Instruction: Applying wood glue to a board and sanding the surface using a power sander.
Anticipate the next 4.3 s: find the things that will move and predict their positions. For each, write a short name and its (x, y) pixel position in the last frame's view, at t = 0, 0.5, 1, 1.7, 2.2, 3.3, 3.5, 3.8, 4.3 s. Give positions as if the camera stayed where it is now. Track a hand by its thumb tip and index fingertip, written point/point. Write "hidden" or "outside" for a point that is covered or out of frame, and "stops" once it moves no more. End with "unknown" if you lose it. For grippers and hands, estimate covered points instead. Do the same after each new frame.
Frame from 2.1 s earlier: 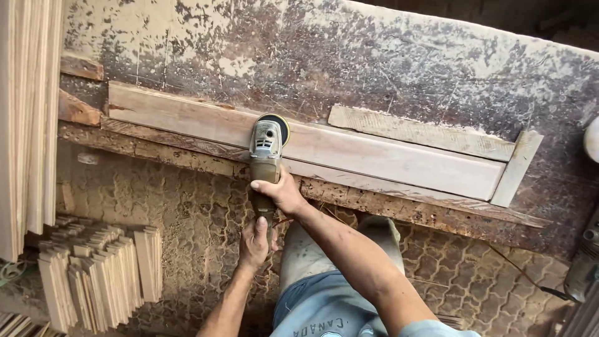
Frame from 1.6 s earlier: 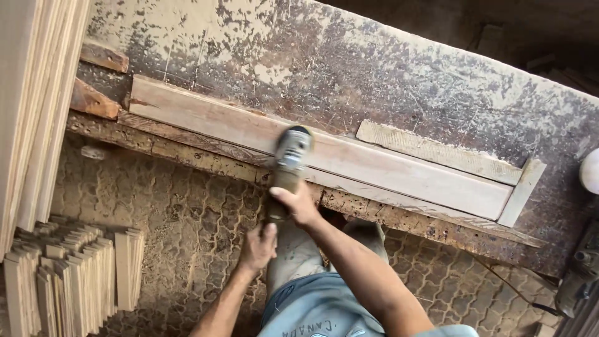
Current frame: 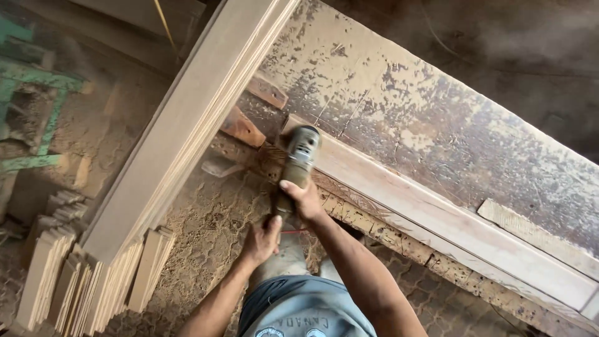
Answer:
handheld power sander with yellow-rimmed disc: (296, 170) (283, 171) (283, 185) (277, 173) (406, 244) (418, 256) (509, 301) (518, 316) (335, 222)
left hand: (279, 220)/(281, 233) (268, 225)/(274, 233) (268, 242)/(272, 242) (265, 232)/(271, 246) (361, 276)/(344, 280) (381, 291)/(366, 292) (477, 328)/(452, 324) outside/(458, 328) (305, 270)/(306, 268)
right hand: (285, 185)/(286, 177) (269, 186)/(270, 183) (265, 202)/(266, 201) (265, 190)/(270, 185) (392, 252)/(385, 238) (417, 271)/(408, 259) (501, 308)/(483, 294) (512, 322)/(490, 303) (322, 240)/(319, 230)

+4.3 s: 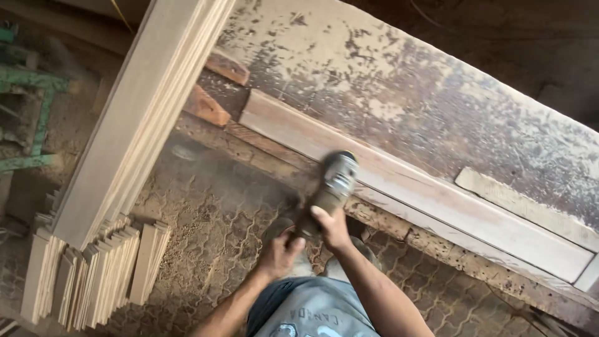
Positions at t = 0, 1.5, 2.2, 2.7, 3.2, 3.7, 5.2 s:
handheld power sander with yellow-rimmed disc: (328, 194) (274, 298) (262, 298) (260, 261) (251, 233) (249, 226) (251, 225)
long pinkish wooden board: (407, 187) (418, 154) (432, 120) (394, 122) (376, 121) (376, 123) (377, 127)
left hand: (299, 240)/(302, 241) (290, 312)/(269, 276) (273, 300)/(255, 292) (277, 270)/(258, 264) (264, 243)/(246, 232) stops
right hand: (316, 208)/(313, 202) (392, 157)/(412, 125) (391, 133)/(401, 126) (339, 164)/(333, 125) (323, 162)/(322, 124) stops

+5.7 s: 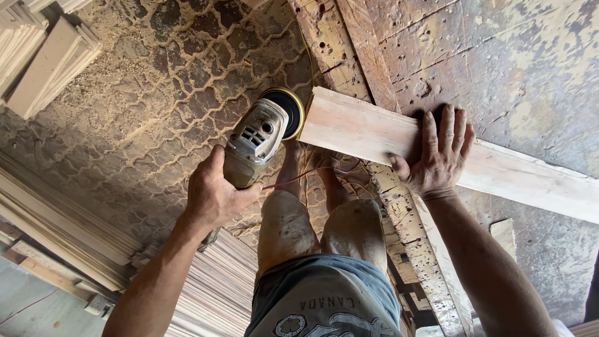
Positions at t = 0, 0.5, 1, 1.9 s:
handheld power sander with yellow-rimmed disc: (249, 153) (249, 153) (248, 153) (238, 158)

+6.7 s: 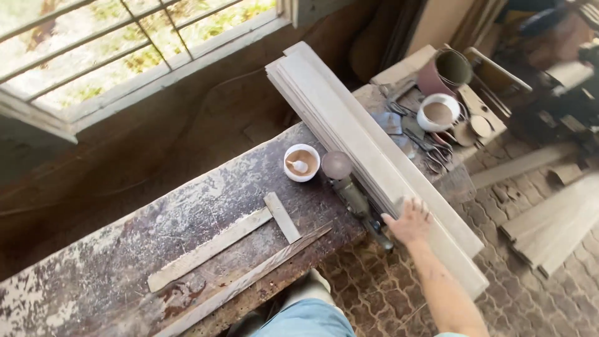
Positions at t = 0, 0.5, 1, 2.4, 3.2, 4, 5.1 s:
handheld power sander with yellow-rimmed disc: hidden outside outside outside outside outside (208, 281)
long pale wooden board: (379, 173) (349, 106) hidden (147, 311) (156, 292) stops
right hand: (383, 219)/(406, 198) (401, 197)/(402, 183) unknown

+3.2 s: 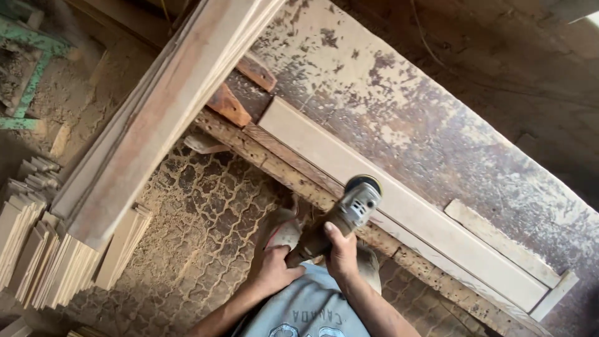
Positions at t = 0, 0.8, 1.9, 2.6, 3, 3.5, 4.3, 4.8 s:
handheld power sander with yellow-rimmed disc: (339, 220) (307, 161) (455, 276) (387, 235) (237, 148) (368, 223) (428, 284) (237, 169)
left hand: (304, 270)/(294, 259) (268, 201)/(273, 210) (421, 301)/(400, 298) (353, 271)/(339, 270) (224, 200)/(233, 217) (328, 255)/(316, 262) (398, 309)/(374, 299) (223, 224)/(230, 239)
right hand: (331, 226)/(329, 218) (291, 165)/(284, 165) (461, 285)/(443, 270) (382, 246)/(372, 236) (228, 161)/(235, 153) (364, 233)/(362, 221) (426, 289)/(411, 271) (225, 190)/(234, 175)

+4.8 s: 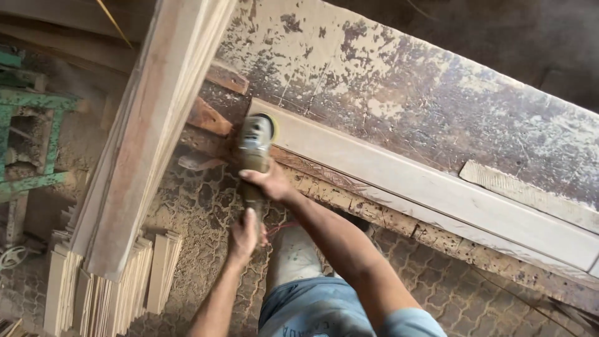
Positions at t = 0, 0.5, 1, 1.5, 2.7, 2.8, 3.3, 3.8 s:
handheld power sander with yellow-rimmed disc: (253, 159) (382, 202) (537, 271) (384, 211) (265, 171) (293, 188) (499, 265) (361, 197)
left hand: (251, 212)/(262, 226) (353, 247)/(348, 249) (511, 293)/(475, 289) (360, 259)/(353, 253) (250, 225)/(259, 240) (275, 241)/(278, 256) (458, 289)/(429, 292) (340, 249)/(340, 263)
right hand: (245, 178)/(251, 165) (377, 216)/(371, 207) (531, 273)/(506, 258) (377, 225)/(368, 218) (253, 187)/(260, 172) (284, 206)/(289, 186) (496, 270)/(472, 254) (366, 216)/(363, 200)

